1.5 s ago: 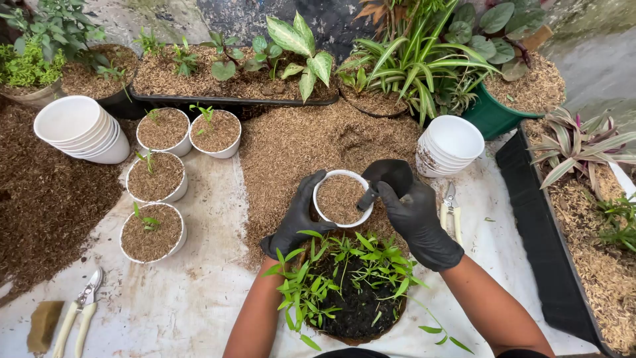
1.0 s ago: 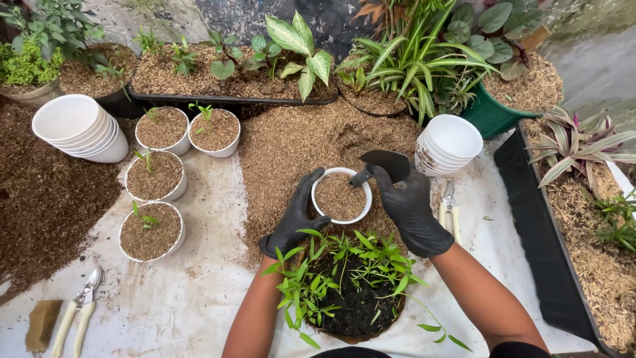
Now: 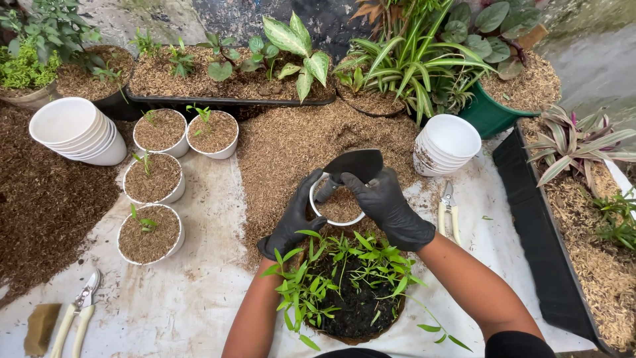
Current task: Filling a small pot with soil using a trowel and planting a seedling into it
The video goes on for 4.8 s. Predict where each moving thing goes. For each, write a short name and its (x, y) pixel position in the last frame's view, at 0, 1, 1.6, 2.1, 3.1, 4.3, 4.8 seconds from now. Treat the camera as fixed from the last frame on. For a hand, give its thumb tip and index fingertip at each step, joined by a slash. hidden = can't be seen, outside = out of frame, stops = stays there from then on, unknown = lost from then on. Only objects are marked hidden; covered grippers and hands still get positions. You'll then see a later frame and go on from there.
black hand trowel: (347, 169) (356, 189) (376, 160) (363, 182) (380, 180) (369, 162) (394, 125)
right hand: (340, 176)/(342, 172) (341, 191)/(336, 185) (373, 152)/(369, 153) (358, 182)/(359, 176) (364, 177)/(368, 170) (365, 163)/(364, 157) (402, 154)/(401, 136)

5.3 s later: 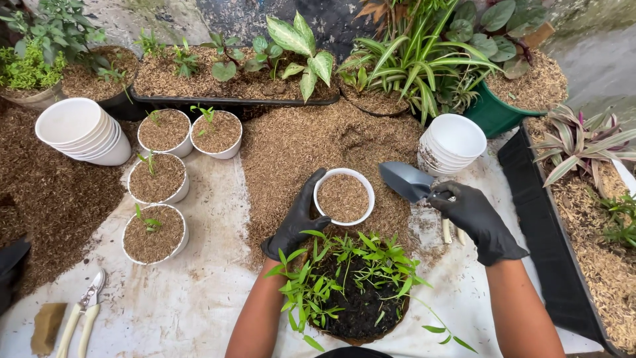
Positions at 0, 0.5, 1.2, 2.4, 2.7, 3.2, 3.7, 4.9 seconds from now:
black hand trowel: (415, 186) (393, 172) (387, 177) (395, 177) (405, 172) (391, 169) (394, 180) (401, 152)
right hand: (432, 204)/(435, 193) (400, 184)/(402, 176) (399, 191)/(400, 180) (409, 194)/(410, 176) (421, 188)/(423, 171) (399, 179)/(401, 171) (412, 196)/(412, 177) (420, 174)/(424, 154)

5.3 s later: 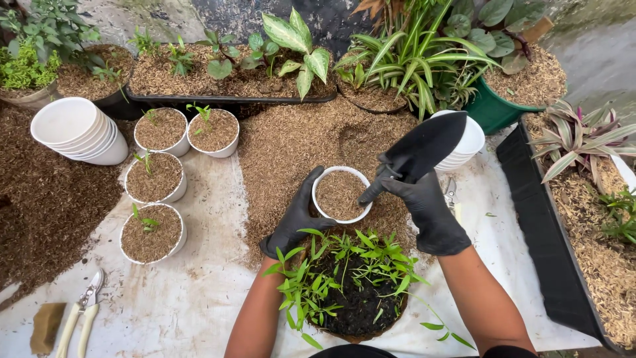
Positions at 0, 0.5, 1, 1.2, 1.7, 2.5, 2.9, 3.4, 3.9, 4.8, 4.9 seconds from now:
black hand trowel: (412, 156) (404, 154) (386, 165) (390, 162) (427, 138) (365, 165) (384, 165) (363, 188) (379, 184) (379, 143) (379, 137)
right hand: (377, 182)/(386, 161) (412, 175)/(416, 164) (395, 173)/(392, 180) (402, 173)/(397, 172) (398, 173)/(398, 158) (332, 194)/(340, 178) (348, 184)/(355, 167) (338, 210)/(343, 197) (347, 191)/(351, 177) (347, 160)/(353, 152) (341, 157)/(350, 145)

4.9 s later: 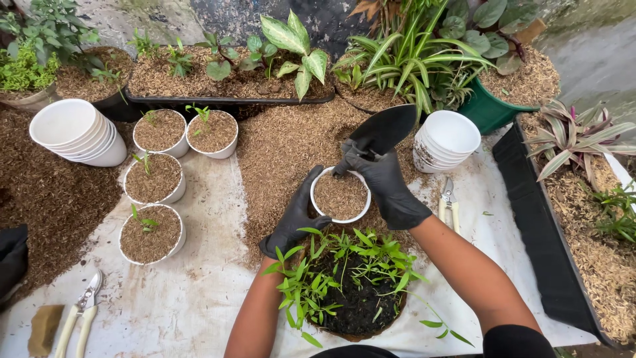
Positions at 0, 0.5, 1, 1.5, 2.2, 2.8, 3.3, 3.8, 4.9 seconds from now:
black hand trowel: (376, 137) (344, 150) (344, 172) (378, 186) (354, 168) (376, 193) (387, 165) (372, 143) (400, 159)
right hand: (339, 157)/(347, 145) (320, 177)/(326, 164) (322, 196)/(328, 178) (342, 192)/(344, 181) (328, 188)/(332, 174) (344, 202)/(347, 188) (347, 184)/(356, 174) (339, 163)/(347, 153) (371, 174)/(378, 168)

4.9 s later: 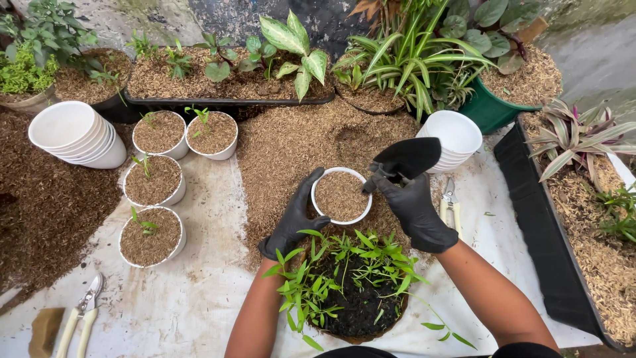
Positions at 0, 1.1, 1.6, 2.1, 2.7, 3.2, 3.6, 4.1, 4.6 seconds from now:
black hand trowel: (400, 162) (398, 178) (365, 148) (376, 164) stops
right hand: (371, 175)/(379, 170) (361, 188)/(371, 177) (380, 169)/(373, 149) (359, 182)/(351, 182) (341, 197)/(338, 195) (341, 195)/(343, 192) (339, 197)/(342, 196) (339, 199)/(342, 198) (345, 192)/(344, 193)

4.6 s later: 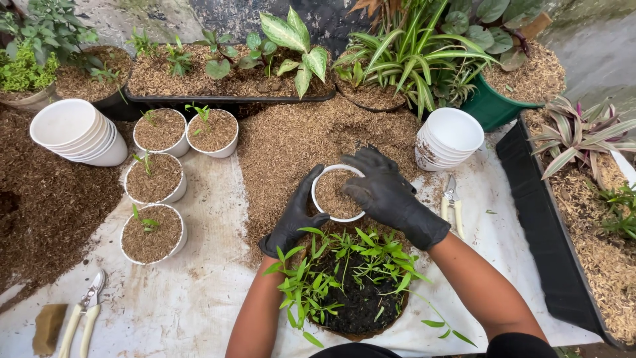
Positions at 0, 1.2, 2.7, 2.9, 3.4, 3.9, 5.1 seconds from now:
left hand: (334, 219)/(321, 168) (332, 214)/(320, 167) (326, 196)/(324, 169) (328, 201)/(339, 185) (331, 209)/(344, 187) stops
right hand: (346, 189)/(345, 190) (345, 293)/(335, 288) (352, 200)/(340, 185) (350, 202)/(340, 183) (345, 204)/(336, 189) (348, 232)/(338, 202) (338, 230)/(338, 181)

